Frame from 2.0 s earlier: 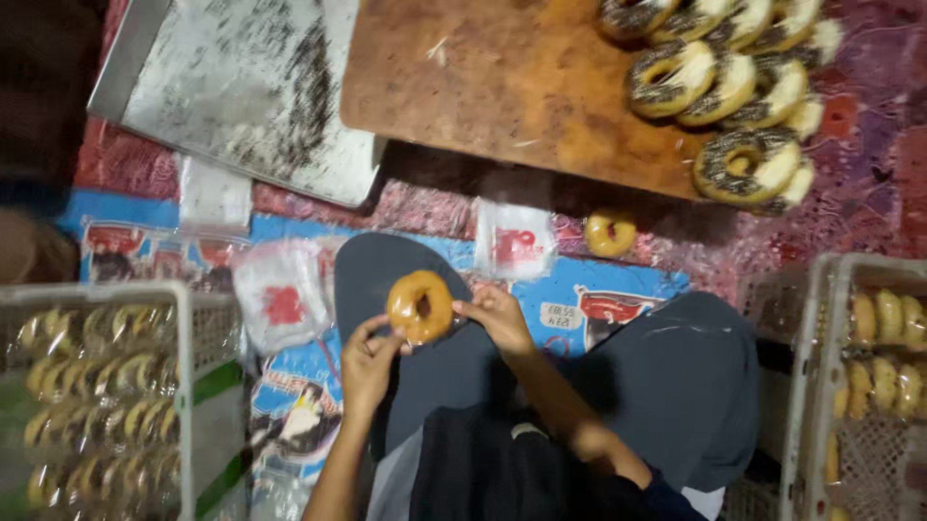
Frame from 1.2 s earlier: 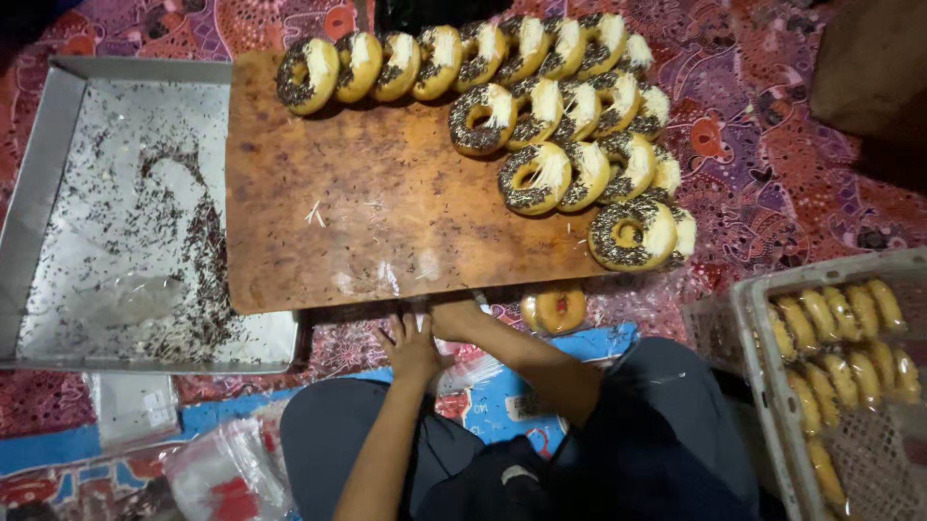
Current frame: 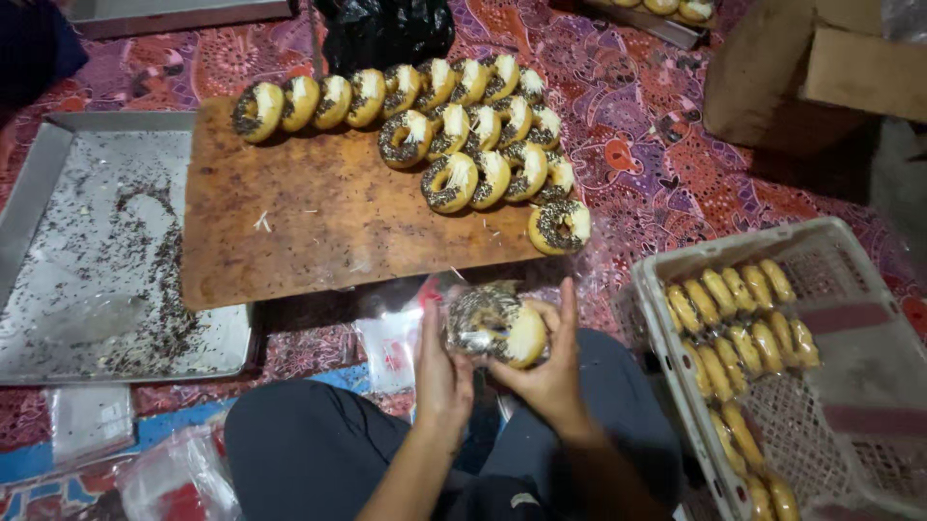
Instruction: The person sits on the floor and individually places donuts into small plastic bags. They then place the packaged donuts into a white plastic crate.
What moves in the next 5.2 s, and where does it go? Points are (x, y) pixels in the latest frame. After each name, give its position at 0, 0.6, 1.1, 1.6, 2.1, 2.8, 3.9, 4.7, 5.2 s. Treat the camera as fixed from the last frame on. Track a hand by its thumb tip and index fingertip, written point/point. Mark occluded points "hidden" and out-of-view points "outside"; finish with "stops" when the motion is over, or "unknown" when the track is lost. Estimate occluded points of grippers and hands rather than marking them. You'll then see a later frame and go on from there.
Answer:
bagged donut: (492, 311) (492, 311) (492, 311) (492, 311) (492, 311) (492, 311) (515, 344) hidden hidden
bagged donut: (473, 315) (473, 315) (473, 315) (473, 315) (473, 315) (473, 315) (514, 326) hidden hidden
chocolate and cheese donut: (497, 327) (471, 366) (472, 389) (485, 450) outside (300, 404) (525, 361) hidden hidden
clear plastic bag with red logo: (461, 311) (454, 337) (474, 377) (490, 436) outside (309, 404) (521, 368) hidden hidden
clear plastic bag with red logo: hidden hidden hidden hidden hidden hidden hidden (413, 353) (422, 373)
left hand: (428, 310)/(440, 293) (439, 335)/(460, 319) (464, 387)/(447, 349) (467, 407)/(483, 392) (471, 473)/(497, 445) (286, 459)/(283, 450) (499, 397)/(491, 373) (414, 404)/(406, 382) (410, 381)/(389, 337)
right hand: (496, 378)/(576, 302) (469, 389)/(554, 313) (495, 355)/(488, 343) (512, 396)/(512, 385) (522, 482)/(481, 435) (353, 395)/(344, 392) (537, 374)/(526, 335) (718, 372)/(762, 348) (400, 365)/(412, 361)

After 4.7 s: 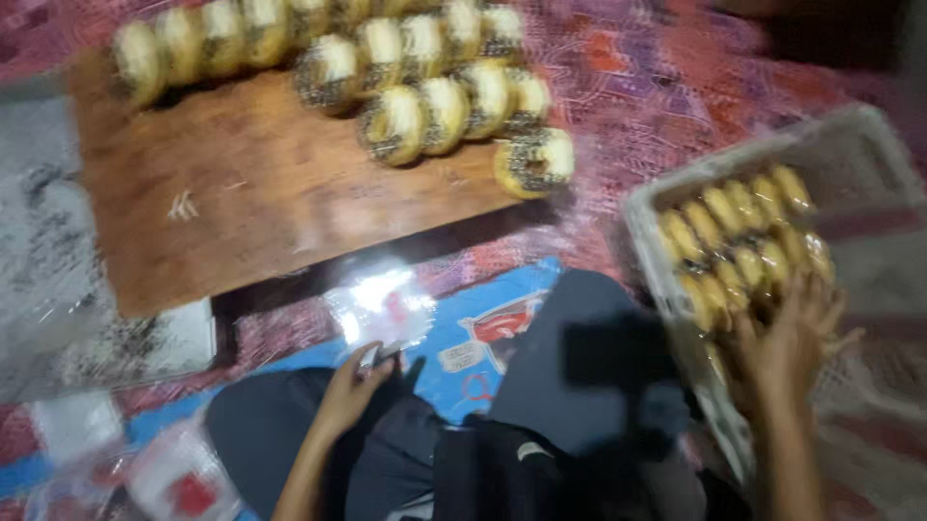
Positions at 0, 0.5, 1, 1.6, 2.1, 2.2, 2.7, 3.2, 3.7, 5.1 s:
chocolate and cheese donut: (535, 162) (535, 162) (535, 162) (491, 283) (513, 327) (486, 351) (424, 330) (443, 396) (433, 517) (442, 263)
clear plastic bag with red logo: (382, 308) (398, 324) (374, 305) (433, 280) (406, 317) (414, 315) (423, 316) (446, 380) (451, 476) (461, 260)
left hand: (388, 362)/(379, 338) (387, 332)/(360, 288) (355, 283)/(383, 274) (400, 272)/(423, 254) (402, 321)/(400, 288) (403, 326)/(394, 287) (417, 321)/(415, 299) (440, 398)/(402, 347) (432, 496)/(452, 484) (393, 333)/(359, 292)
right hand: (708, 302)/(758, 273) (376, 316)/(389, 309) (498, 262)/(537, 186) (485, 328)/(575, 237) (489, 359)/(602, 283) (472, 378)/(570, 293) (452, 375)/(526, 272) (467, 362)/(459, 357) (487, 408)/(462, 384) (421, 278)/(417, 263)

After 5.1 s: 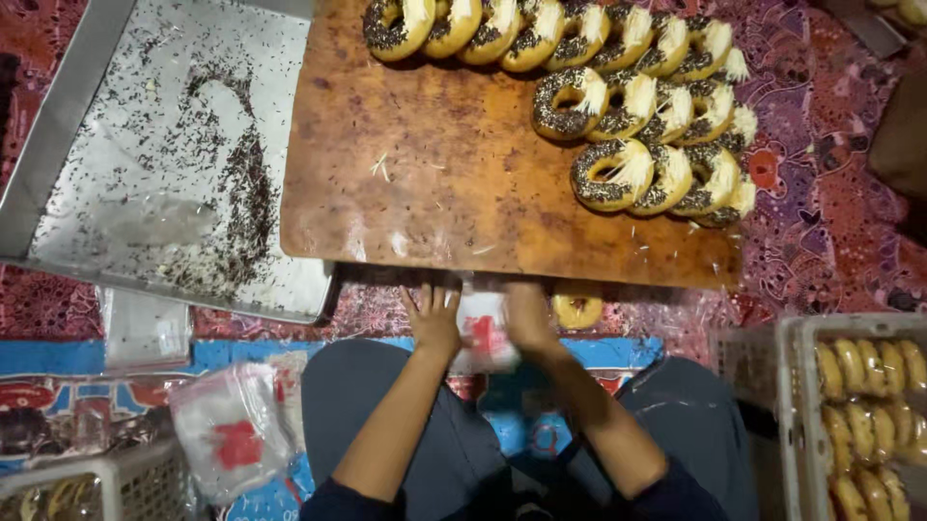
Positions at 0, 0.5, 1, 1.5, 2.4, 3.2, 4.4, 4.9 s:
chocolate and cheese donut: (611, 174) (611, 174) (610, 182) (564, 336) (584, 196) (584, 196) (559, 349) (563, 394)
clear plastic bag with red logo: (484, 331) (485, 317) (500, 313) (548, 330) hidden hidden hidden hidden
clear plastic bag with red logo: hidden hidden hidden hidden (485, 326) (471, 308) (562, 393) (592, 465)
left hand: (475, 342)/(454, 289) (483, 309)/(432, 271) (457, 265)/(488, 243) (545, 327)/(540, 305) (381, 341)/(340, 306) (430, 281)/(464, 278) (555, 366)/(555, 324) (569, 415)/(531, 347)
right hand: (516, 298)/(516, 282) (485, 324)/(479, 307) (601, 239)/(665, 133) (569, 401)/(687, 318) (562, 267)/(576, 249) (529, 329)/(533, 295) (571, 416)/(700, 362) (609, 411)/(599, 395)

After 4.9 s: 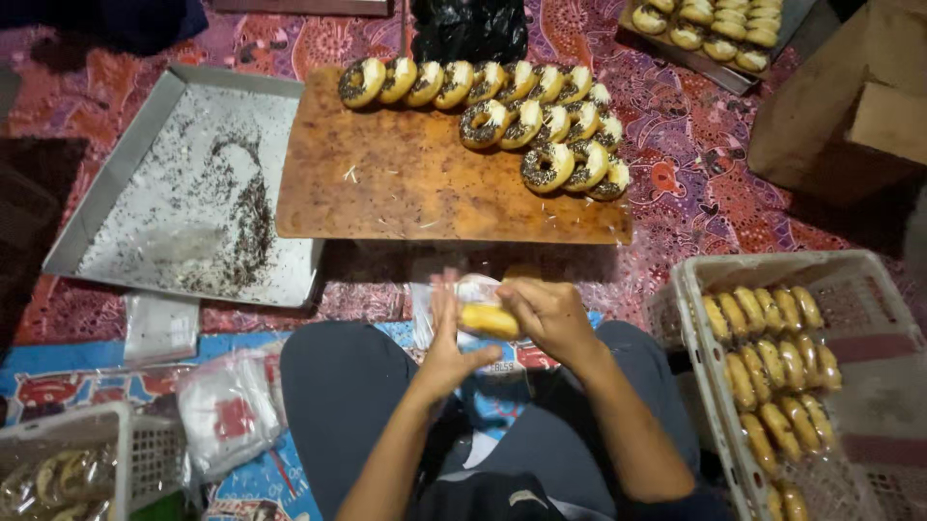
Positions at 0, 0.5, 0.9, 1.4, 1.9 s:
chocolate and cheese donut: (488, 320) (504, 409) (488, 413) (369, 365) (525, 298)
clear plastic bag with red logo: (485, 314) (509, 396) (482, 408) (365, 359) (519, 285)
left hand: (489, 323)/(455, 279) (501, 396)/(516, 389) (444, 357)/(469, 344) (346, 393)/(341, 394) (446, 334)/(420, 300)
right hand: (506, 298)/(498, 290) (566, 351)/(554, 319) (487, 381)/(474, 369) (402, 374)/(405, 375) (499, 286)/(512, 269)

